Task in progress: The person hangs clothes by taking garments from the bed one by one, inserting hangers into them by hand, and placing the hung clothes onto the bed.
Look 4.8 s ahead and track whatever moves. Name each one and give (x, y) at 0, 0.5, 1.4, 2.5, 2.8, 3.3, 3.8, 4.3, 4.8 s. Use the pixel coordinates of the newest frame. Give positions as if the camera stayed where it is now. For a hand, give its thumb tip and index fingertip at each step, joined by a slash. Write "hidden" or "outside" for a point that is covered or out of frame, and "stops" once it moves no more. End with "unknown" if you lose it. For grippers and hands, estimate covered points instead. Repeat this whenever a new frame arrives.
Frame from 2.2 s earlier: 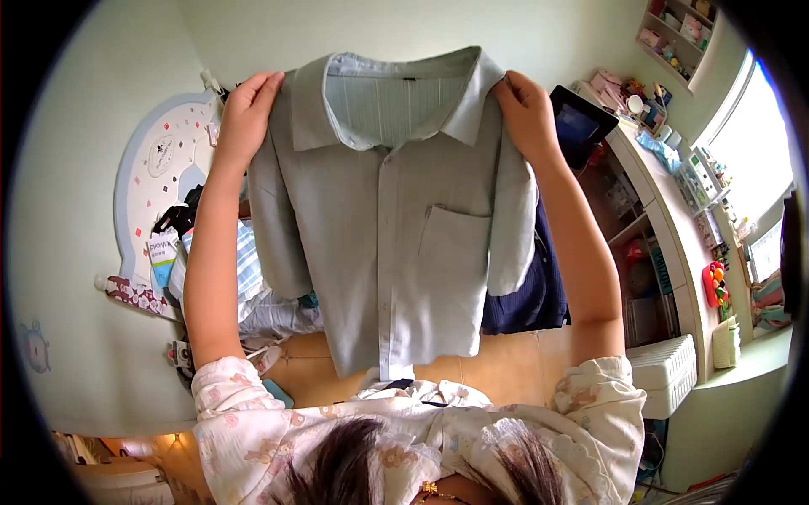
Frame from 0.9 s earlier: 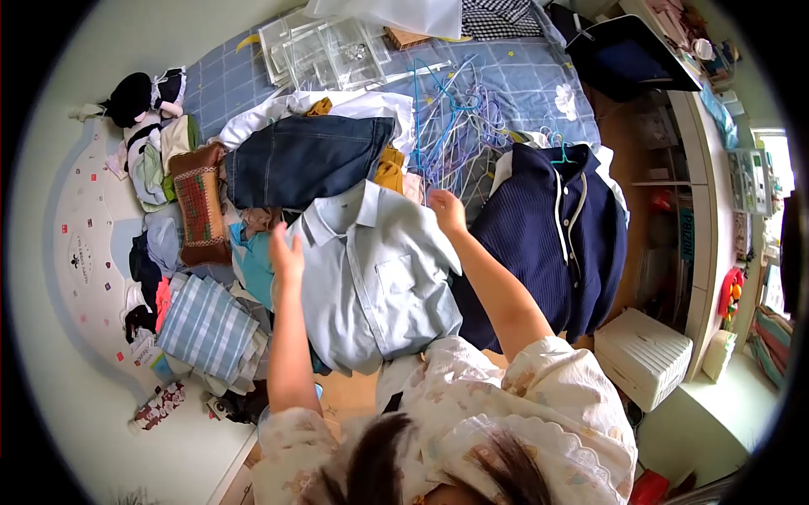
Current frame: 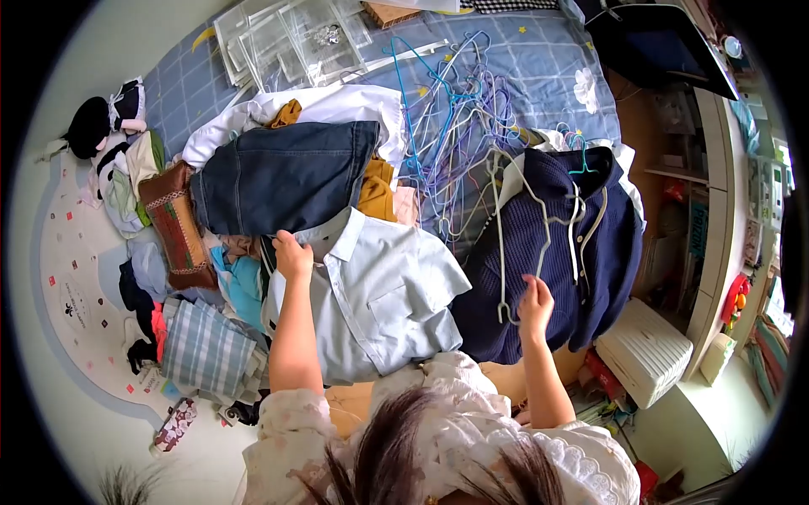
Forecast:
light grey short-sleeved shirt: (373, 297) (366, 297) (372, 383) (374, 475) outside outside outside outside (547, 465)
pale green hanger: (521, 234) (437, 258) (397, 326) (340, 395) (340, 421) (481, 459) (619, 429) (648, 425) (599, 409)
left hand: (306, 242)/(288, 236) (285, 262)/(280, 266) (334, 462)/(325, 471) outside outside outside outside outside outside
right hand: (531, 280)/(523, 279) (497, 319)/(491, 314) (428, 435)/(433, 428) outside outside outside outside outside (606, 500)/(606, 503)

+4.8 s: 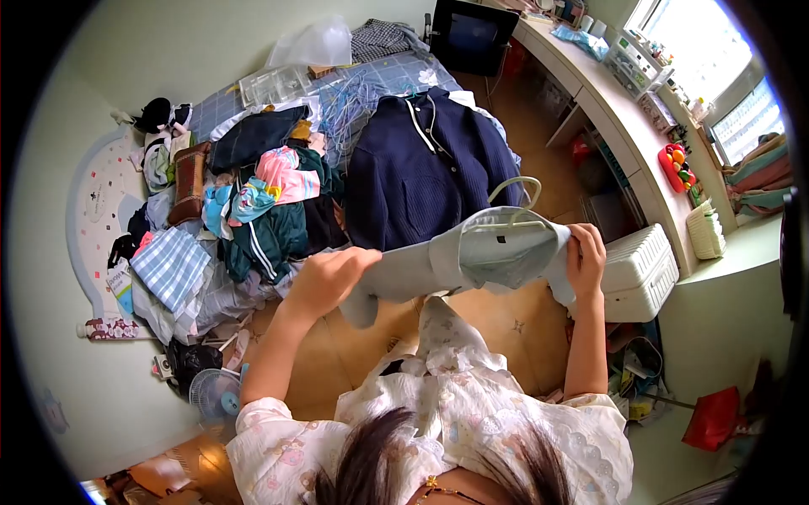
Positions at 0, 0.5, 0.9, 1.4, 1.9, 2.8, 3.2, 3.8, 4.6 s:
light grey short-sleeved shirt: (449, 263) (450, 162) (434, 156) stops
pale green hanger: (508, 221) (452, 89) (404, 97) stops
blue, pink and yellow swimsuit: (276, 183) (276, 183) (276, 183) (276, 183) (276, 195) (264, 179) (261, 171) (232, 146) (180, 153)
left hand: (362, 266)/(372, 257) (373, 104)/(377, 99) (385, 135)/(381, 117) (333, 243)/(322, 227) (255, 226)/(248, 230) (249, 208)/(247, 207) (213, 206)/(216, 205) (156, 136)/(152, 127) (95, 151)/(108, 138)
right hand: (572, 235)/(571, 228) (488, 69)/(487, 63) (440, 101)/(440, 90) (424, 174)/(419, 173) (368, 193)/(361, 192) (274, 172)/(275, 181) (285, 139)/(280, 138) (287, 81)/(278, 83) (236, 30)/(232, 35)

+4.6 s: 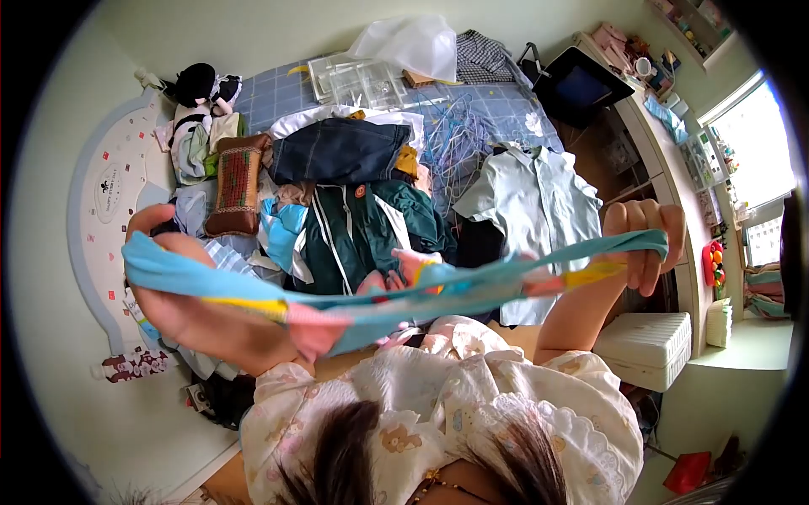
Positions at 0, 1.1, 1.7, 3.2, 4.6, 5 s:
blue, pink and yellow swimsuit: (398, 297) (387, 199) (392, 184) (397, 247) (395, 196) (366, 228)
purple wire hanger: hidden hidden (461, 149) (484, 155) (553, 38) (461, 32)
left hand: (136, 251)/(162, 205) (330, 164)/(334, 171) (346, 174)/(344, 179) (366, 150)/(377, 160) (467, 1)/outside (352, 11)/(325, 8)
right hand: (681, 251)/(675, 255) (452, 168)/(452, 169) (479, 149)/(478, 150) (550, 184)/(539, 180) (359, 155)/(365, 157) (374, 177)/(361, 180)

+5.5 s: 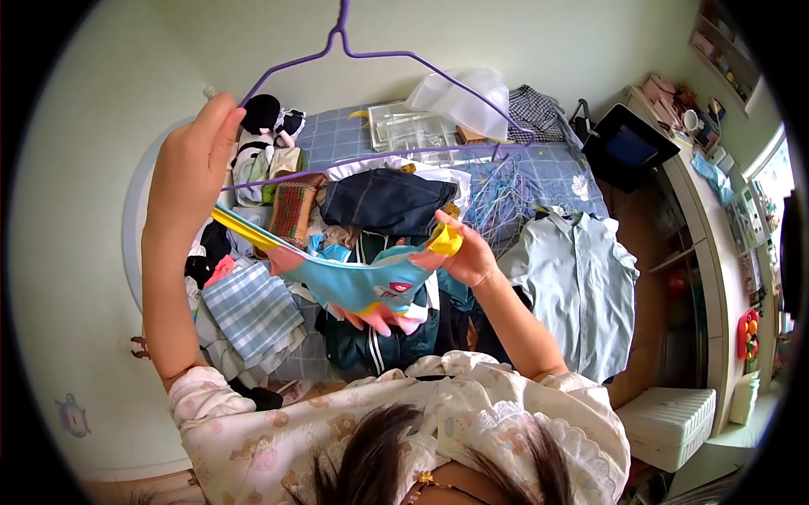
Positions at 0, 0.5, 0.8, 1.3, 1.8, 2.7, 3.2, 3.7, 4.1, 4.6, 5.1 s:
blue, pink and yellow swimsuit: (367, 280) (353, 278) (336, 294) (276, 301) (293, 301) (365, 264) (391, 256) (452, 313) (504, 502) outside (640, 342)
purple wire hanger: (360, 101) (326, 139) (323, 145) (330, 136) (288, 137) (342, 139) (378, 118) (465, 188) (582, 460) (694, 450) (655, 268)
left hand: (239, 117)/(226, 122) (213, 159)/(203, 165) (216, 165)/(208, 173) (218, 152)/(207, 154) (188, 169)/(179, 179) (240, 159)/(232, 164) (274, 135)/(266, 141) (335, 200)/(321, 206) (355, 489)/(360, 504) (599, 494)/(630, 499) (611, 281)/(619, 275)
right hand: (464, 230)/(434, 213) (487, 202)/(502, 189) (516, 173)/(533, 172) (365, 249)/(359, 258) (339, 270)/(326, 285) (497, 177)/(492, 147) (514, 193)/(511, 164) (572, 190)/(572, 171) (726, 379)/(740, 371) unknown

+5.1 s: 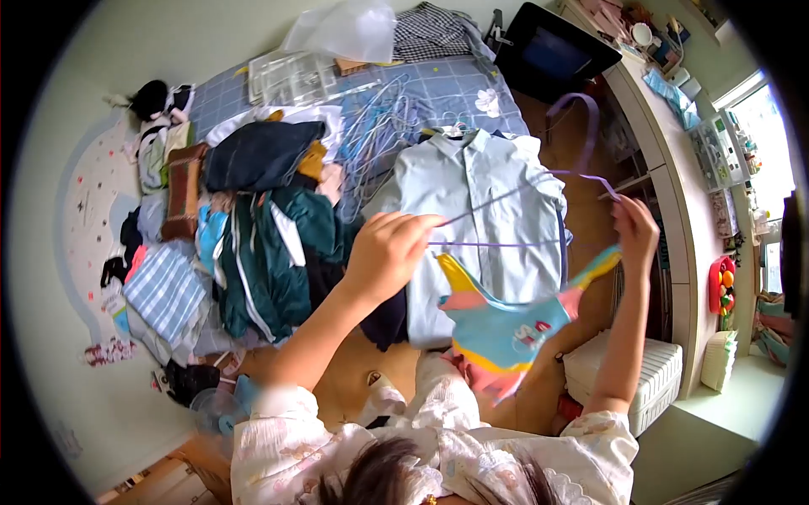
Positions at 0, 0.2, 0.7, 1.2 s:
blue, pink and yellow swimsuit: (506, 328) (486, 233) (476, 218) (478, 216)
purple wire hanger: (537, 205) (486, 141) (463, 147) (462, 149)
left hand: (426, 232)/(438, 222) (418, 158)/(422, 155) (427, 149)/(424, 140) (478, 156)/(464, 143)
right hand: (619, 207)/(618, 197) (536, 144)/(534, 139) (473, 140)/(472, 133) (473, 132)/(475, 132)

